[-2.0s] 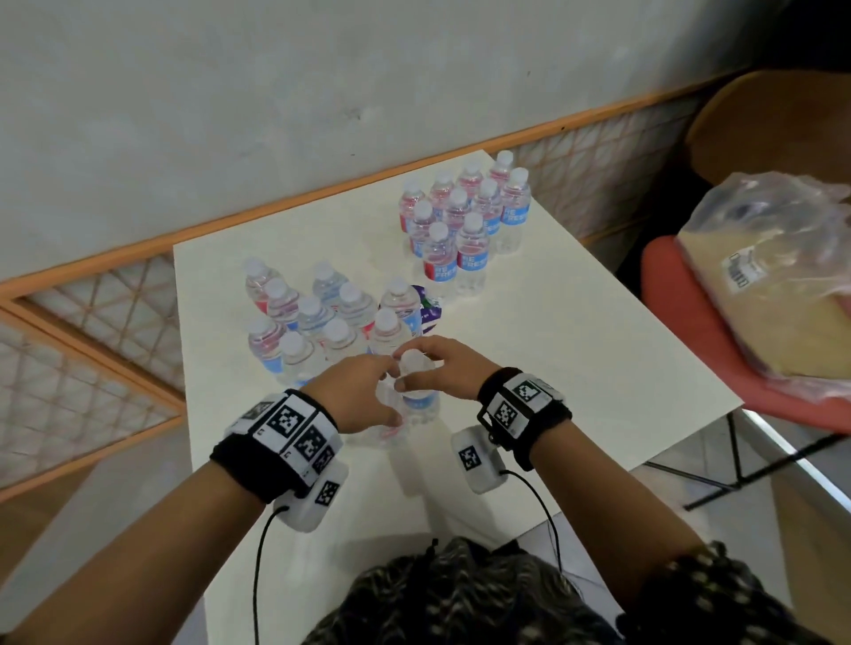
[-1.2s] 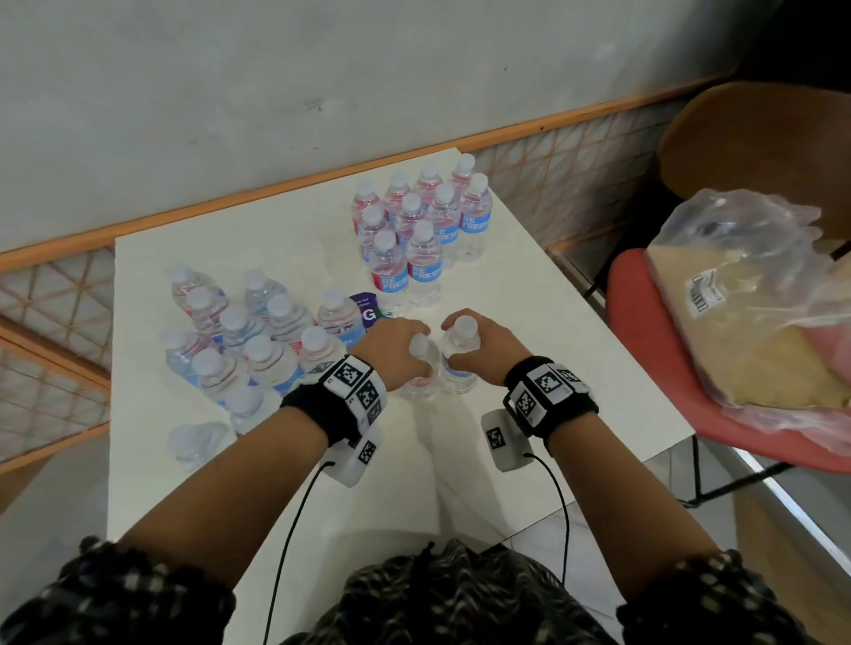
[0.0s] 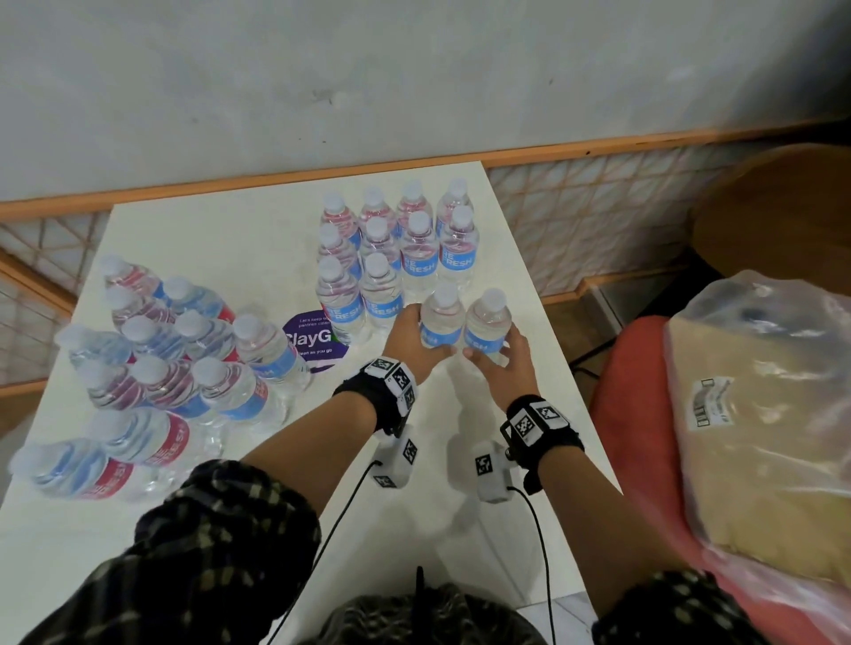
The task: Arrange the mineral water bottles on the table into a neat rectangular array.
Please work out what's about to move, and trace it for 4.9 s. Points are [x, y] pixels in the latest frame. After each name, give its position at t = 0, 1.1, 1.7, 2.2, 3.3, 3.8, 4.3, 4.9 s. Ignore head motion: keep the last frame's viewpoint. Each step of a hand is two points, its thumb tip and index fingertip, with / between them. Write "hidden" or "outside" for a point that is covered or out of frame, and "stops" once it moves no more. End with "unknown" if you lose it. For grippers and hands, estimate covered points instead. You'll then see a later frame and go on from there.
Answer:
small water bottle: [441, 323] [431, 293] [426, 286] stops
small water bottle: [487, 326] [484, 307] [474, 297] [467, 285] stops
left hand: [453, 348]/[430, 312] [449, 328]/[418, 343] [435, 322]/[427, 352] [429, 318]/[425, 343] [412, 332]/[407, 350] [381, 331]/[350, 336] [403, 324]/[377, 347] [424, 338]/[423, 335]
right hand: [463, 350]/[493, 320] [479, 342]/[496, 329] [475, 328]/[492, 319] [468, 317]/[484, 308] [461, 314]/[484, 301] [458, 315]/[483, 303] [459, 317]/[487, 304] [462, 322]/[483, 304]

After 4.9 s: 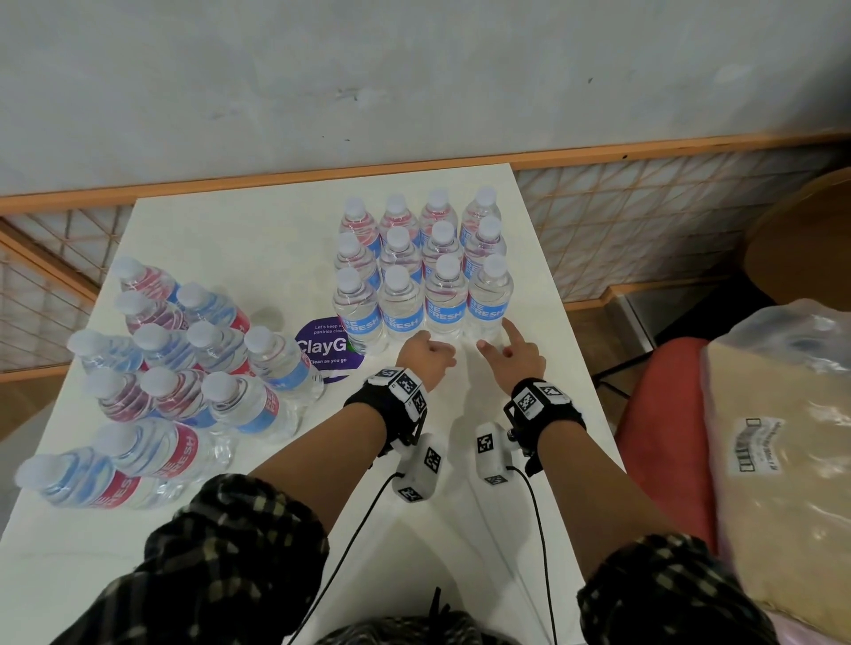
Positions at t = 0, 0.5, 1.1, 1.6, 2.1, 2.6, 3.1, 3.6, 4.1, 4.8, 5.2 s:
small water bottle: [249, 406] [249, 406] [249, 406] [249, 406] [249, 406] [249, 406] [244, 412] [258, 419] [326, 393] [349, 379] [348, 365]
small water bottle: [282, 364] [282, 364] [282, 364] [282, 364] [282, 364] [282, 364] [280, 350] [294, 380] [387, 380] [395, 366] [404, 364]
left hand: [443, 353]/[441, 351] [459, 350]/[430, 329] [377, 334]/[359, 340] [407, 367]/[399, 379] [245, 438]/[260, 424] [185, 439]/[209, 391] [209, 460]/[240, 402] [230, 420]/[251, 375] [314, 388]/[323, 351] [353, 393]/[348, 341] [359, 384]/[344, 321]
right hand: [483, 338]/[506, 319] [481, 342]/[507, 318] [484, 327]/[505, 315] [483, 350]/[507, 328] [439, 377]/[462, 347] [273, 380]/[306, 352] [242, 360]/[243, 333] [282, 374]/[269, 355] [396, 363]/[375, 351] [376, 394]/[397, 343] [382, 399]/[415, 354]

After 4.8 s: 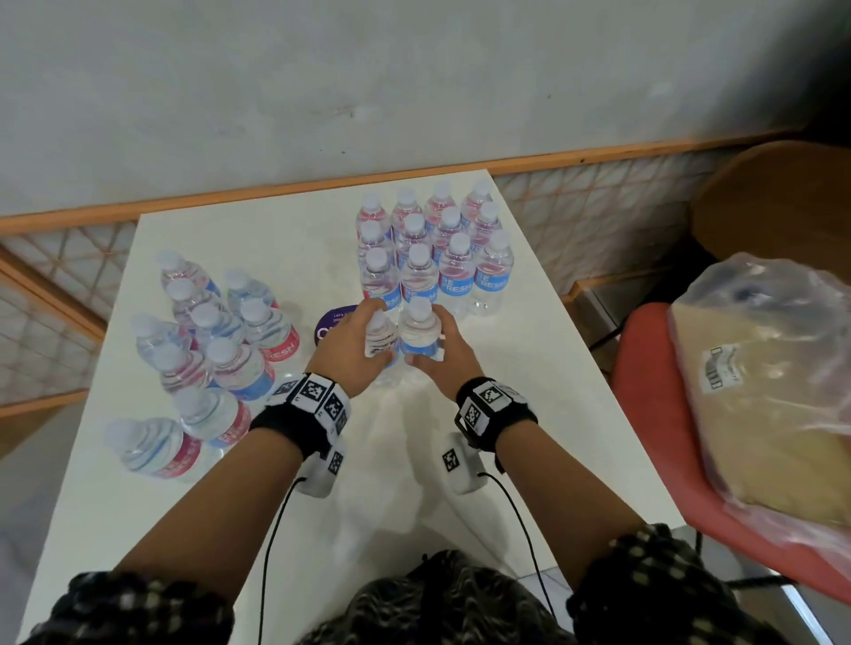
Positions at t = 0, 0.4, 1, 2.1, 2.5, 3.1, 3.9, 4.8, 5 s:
small water bottle: [383, 346] [381, 334] [384, 325] [387, 325] [383, 324] [386, 321] [386, 322] [384, 323] [397, 318]
small water bottle: [420, 334] [425, 335] [428, 326] [423, 319] stops
left hand: [392, 353]/[384, 309] [396, 345]/[377, 294] [391, 353]/[376, 331] [388, 300]/[385, 277] [396, 343]/[361, 298] [396, 347]/[377, 325] [328, 313]/[331, 295] [383, 309]/[382, 278] [378, 303]/[366, 268]
right hand: [409, 356]/[423, 310] [412, 363]/[434, 324] [428, 358]/[444, 335] [423, 301]/[423, 275] [425, 342]/[446, 307] [432, 340]/[441, 329] stops

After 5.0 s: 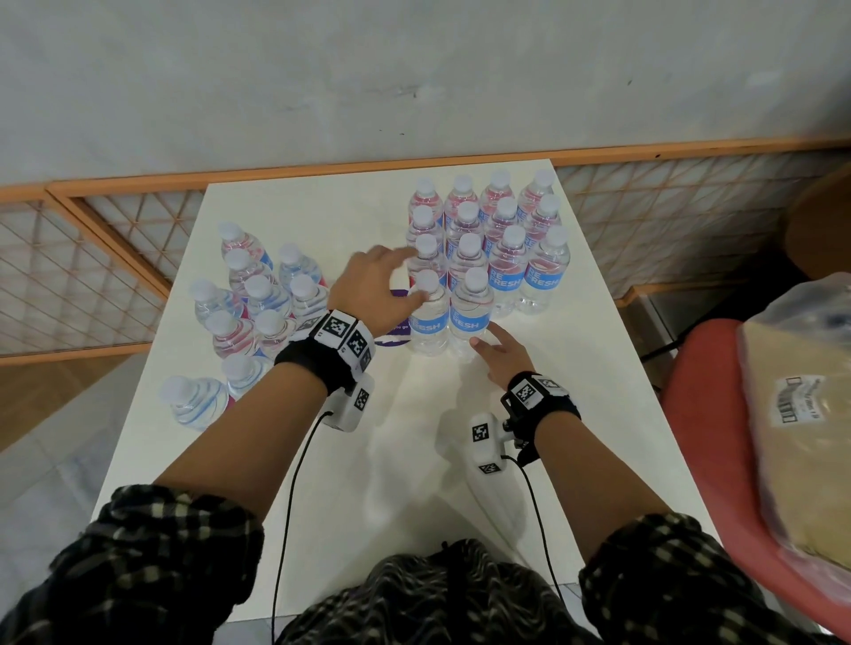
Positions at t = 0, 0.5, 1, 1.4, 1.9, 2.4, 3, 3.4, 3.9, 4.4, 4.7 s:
small water bottle: [308, 299] [328, 325] [439, 379] [511, 363] [556, 343] [560, 340] [564, 344] [569, 344] [570, 340] stops
small water bottle: [299, 267] [299, 267] [299, 267] [299, 267] [318, 291] [367, 351] [489, 375] [515, 350] [520, 333] [515, 315] [515, 309]
left hand: [423, 290]/[415, 253] [318, 293]/[315, 288] [438, 339]/[415, 346] [485, 310]/[466, 326] [307, 269]/[295, 256] [366, 315]/[337, 318] [515, 341]/[474, 353] [514, 380]/[500, 332] [536, 362]/[504, 366] [528, 342]/[500, 368] [526, 338]/[503, 368]
right hand: [471, 335]/[484, 320] [483, 358]/[494, 342] [498, 392]/[487, 358] [483, 392]/[503, 353] [520, 368]/[547, 341] [523, 366]/[552, 341] [526, 366]/[553, 344] [530, 369]/[556, 347] [530, 366]/[558, 348] stops

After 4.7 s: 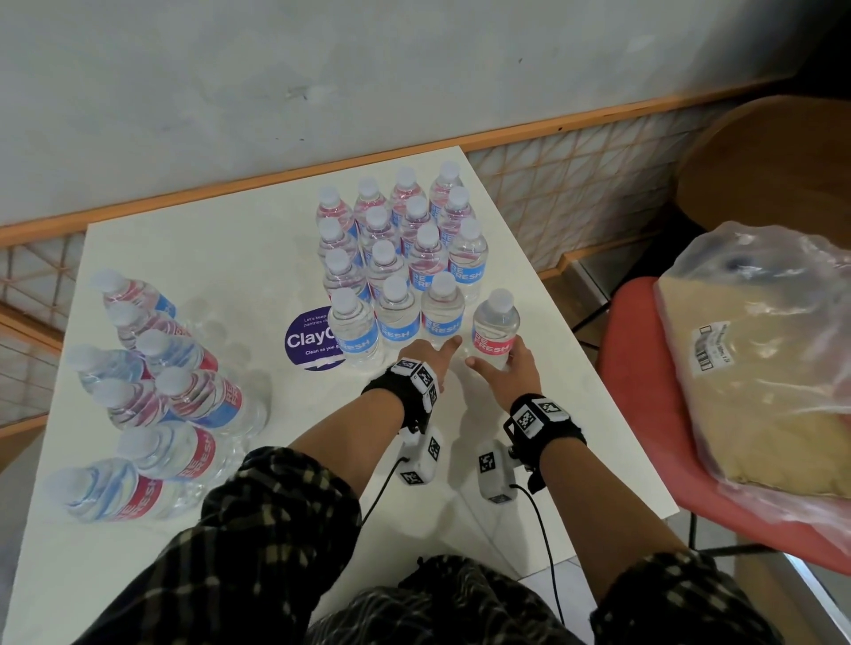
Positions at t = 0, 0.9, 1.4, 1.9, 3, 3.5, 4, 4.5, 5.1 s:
small water bottle: [495, 328] [490, 307] [486, 300] [483, 299] stops
small water bottle: [177, 354] [177, 354] [177, 354] [177, 354] [177, 354] [177, 354] [177, 354] [177, 354] [258, 373]
left hand: [460, 335]/[443, 369] [442, 352]/[436, 363] [447, 291]/[447, 254] [445, 290]/[445, 259] [447, 292]/[448, 263] [441, 287]/[445, 260] [441, 284]/[446, 253] [268, 276]/[272, 244] [182, 330]/[184, 327]
right hand: [467, 359]/[496, 337] [467, 346]/[502, 320] [472, 342]/[499, 315] [473, 339]/[495, 309] [475, 333]/[495, 310] [480, 330]/[495, 311] [479, 325]/[494, 308] [474, 334]/[496, 315] [464, 357]/[469, 348]

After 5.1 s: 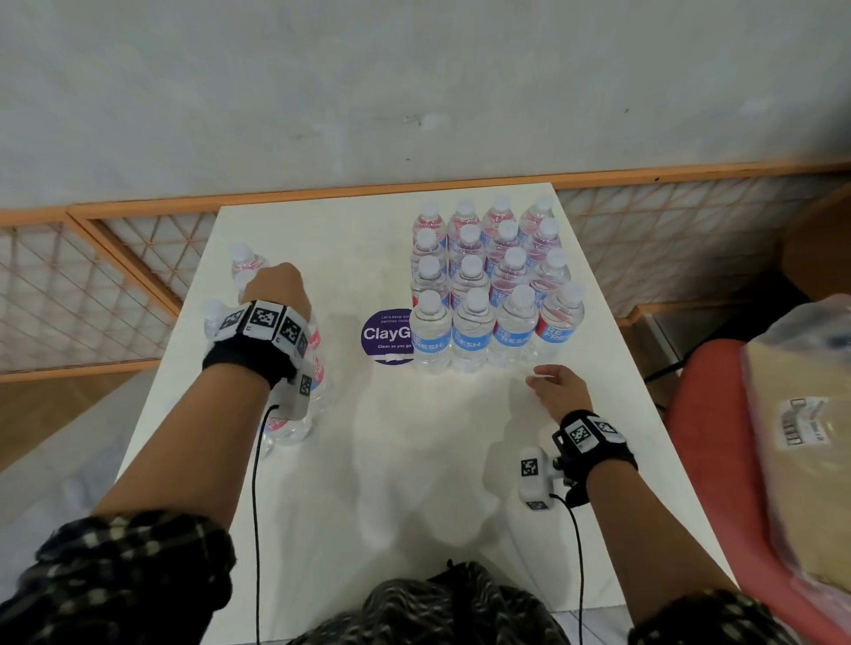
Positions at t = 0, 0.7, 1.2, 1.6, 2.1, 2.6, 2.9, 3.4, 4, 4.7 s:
small water bottle: [344, 350] [433, 390] [494, 374] [515, 370] [480, 364] [468, 363] [468, 365] [468, 363] [467, 366] [480, 368]
small water bottle: [292, 361] [292, 361] [311, 368] [317, 373] [411, 369] [425, 365] [424, 368] [424, 375] [421, 374] [430, 370]
left hand: [291, 301]/[292, 299] [445, 350]/[428, 357] [307, 338]/[313, 325] [315, 369]/[317, 337] [417, 373]/[419, 333] [443, 394]/[425, 354] [441, 406]/[426, 357] [447, 415]/[433, 372] [436, 415]/[422, 380] [428, 406]/[420, 379]
right hand: [527, 380]/[533, 373] [436, 425]/[448, 377] [474, 401]/[493, 366] [495, 406]/[521, 378] [468, 400]/[490, 370] [461, 400]/[485, 369] [461, 401]/[483, 369] [454, 403]/[484, 366] [455, 404]/[488, 371] [447, 398]/[486, 380]

